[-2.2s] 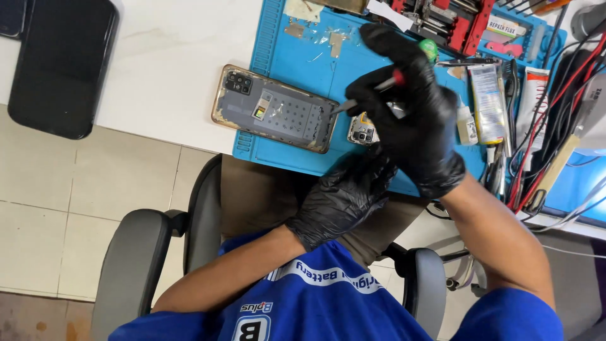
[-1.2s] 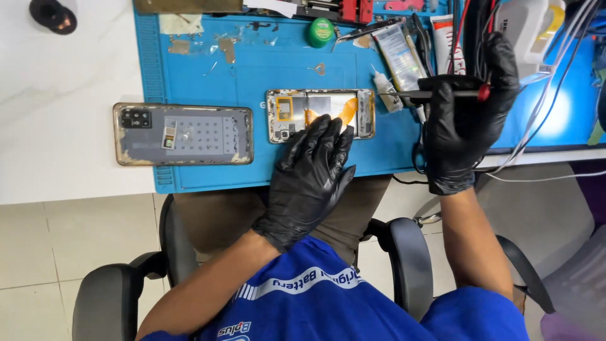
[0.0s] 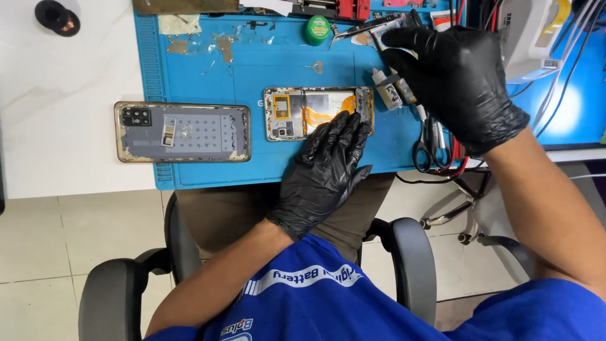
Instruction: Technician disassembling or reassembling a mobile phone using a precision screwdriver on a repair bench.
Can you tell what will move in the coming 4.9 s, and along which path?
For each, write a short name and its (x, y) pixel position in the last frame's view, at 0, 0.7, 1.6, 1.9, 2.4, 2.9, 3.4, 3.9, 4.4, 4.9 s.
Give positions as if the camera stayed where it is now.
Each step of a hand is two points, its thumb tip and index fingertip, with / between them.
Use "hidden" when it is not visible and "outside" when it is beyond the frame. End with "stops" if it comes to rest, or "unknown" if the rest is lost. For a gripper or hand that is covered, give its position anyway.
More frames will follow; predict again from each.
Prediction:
precision screwdriver with red cap: (417, 72) (371, 70) (371, 108) (412, 113) (407, 114) (406, 116) (386, 106) (377, 100) (379, 104) (232, 118)
left hand: (372, 164)/(367, 122) (371, 163)/(367, 122) (351, 176)/(350, 140) (354, 174)/(354, 138) (353, 174)/(353, 139) (353, 173)/(352, 138) (350, 174)/(352, 139) (352, 171)/(351, 138) (353, 171)/(350, 141) (336, 192)/(328, 165)
right hand: (383, 49)/(389, 35) (363, 54)/(361, 3) (358, 98)/(408, 42) (421, 97)/(456, 75) (416, 98)/(450, 74) (418, 97)/(452, 76) (375, 98)/(365, 70) (363, 77)/(360, 63) (370, 83)/(357, 43) (212, 107)/(218, 59)

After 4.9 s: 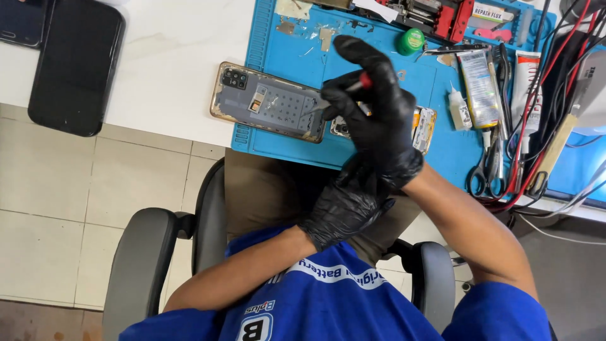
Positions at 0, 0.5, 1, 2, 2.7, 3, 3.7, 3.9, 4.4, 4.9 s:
precision screwdriver with red cap: (339, 97) (337, 98) (491, 139) (491, 136) (490, 140) (478, 133) (474, 120) (472, 117) (482, 130) (483, 134)
left hand: (388, 196)/(387, 168) (384, 188)/(392, 165) (395, 192)/(410, 161) stops
right hand: (322, 84)/(350, 41) (331, 85)/(350, 48) (519, 128)/(550, 116) (519, 127)/(548, 116) (517, 131)/(546, 121) (488, 127)/(528, 109) (467, 102)/(468, 72) (483, 116)/(479, 59) (481, 124)/(471, 91) (477, 132)/(494, 84)

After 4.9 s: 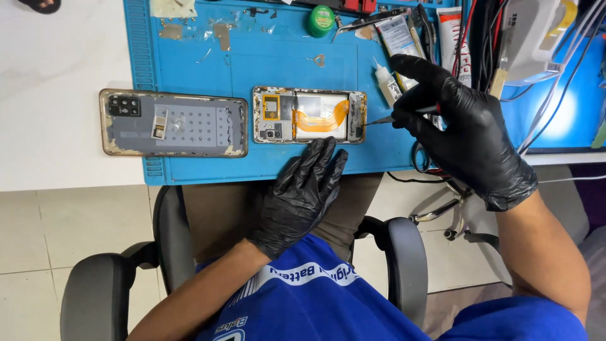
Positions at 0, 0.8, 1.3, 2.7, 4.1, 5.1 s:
precision screwdriver with red cap: (403, 117) (399, 116) (390, 118) (393, 136) (212, 124) (414, 114)
left hand: (338, 180)/(346, 153) (334, 181)/(343, 152) (337, 180)/(344, 152) (335, 180)/(345, 153) (321, 183)/(328, 170) (334, 180)/(348, 152)
right hand: (400, 114)/(402, 62) (387, 112)/(402, 67) (382, 107)/(380, 62) (390, 133)/(384, 86) (206, 122)/(191, 68) (427, 98)/(455, 74)

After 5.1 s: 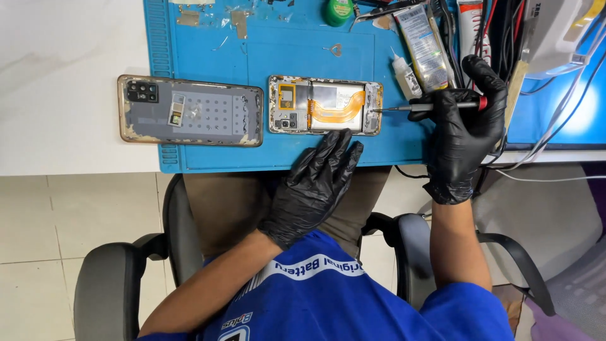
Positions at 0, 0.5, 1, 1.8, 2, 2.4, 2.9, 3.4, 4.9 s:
precision screwdriver with red cap: (430, 107) (428, 106) (424, 110) (430, 108) (422, 116) (424, 115) (427, 112) (428, 121) (429, 112)
left hand: (346, 173)/(361, 145) (344, 171)/(361, 144) (348, 172)/(360, 144) (361, 179)/(361, 144) (364, 151)/(360, 119) (368, 139)/(367, 110) stops
right hand: (444, 91)/(474, 66) (441, 89)/(472, 65) (431, 96)/(465, 69) (452, 97)/(478, 60) (444, 104)/(462, 80) (445, 102)/(464, 83) (451, 98)/(467, 81) (450, 104)/(463, 90) (456, 98)/(469, 86)

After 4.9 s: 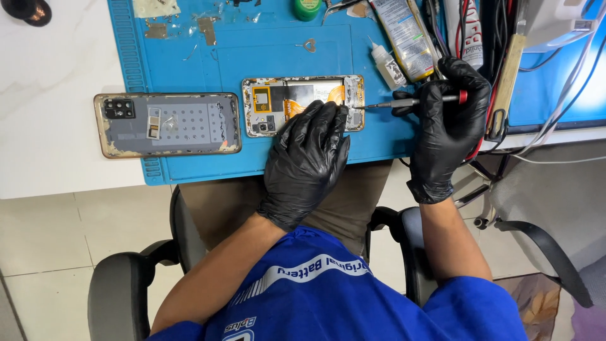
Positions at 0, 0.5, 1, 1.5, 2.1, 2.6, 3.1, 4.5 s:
left hand: (346, 135)/(344, 107) (346, 135)/(344, 104) (347, 134)/(345, 103) (348, 131)/(356, 107) (352, 129)/(355, 98) (352, 123)/(351, 93) (349, 121)/(355, 92) (355, 120)/(360, 101)

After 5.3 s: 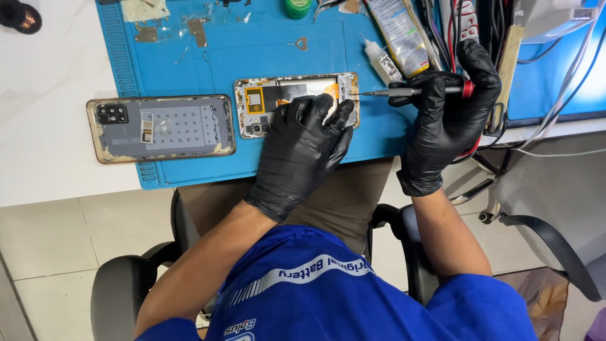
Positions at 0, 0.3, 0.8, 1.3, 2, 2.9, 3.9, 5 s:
precision screwdriver with red cap: (413, 92) (407, 99) (405, 100) (393, 101) (365, 86) (180, 113) (408, 122) (397, 124)
left hand: (349, 125)/(351, 102) (332, 118)/(336, 101) (333, 120)/(334, 101) (329, 120)/(333, 102) (338, 174)/(340, 139) (346, 170)/(331, 153) (337, 168)/(344, 138) (340, 170)/(343, 143)
right hand: (442, 78)/(470, 54) (436, 85)/(469, 63) (436, 84)/(461, 63) (361, 95)/(351, 61) (371, 86)/(326, 31) (172, 102)/(149, 37) (429, 111)/(467, 81) (415, 106)/(456, 75)

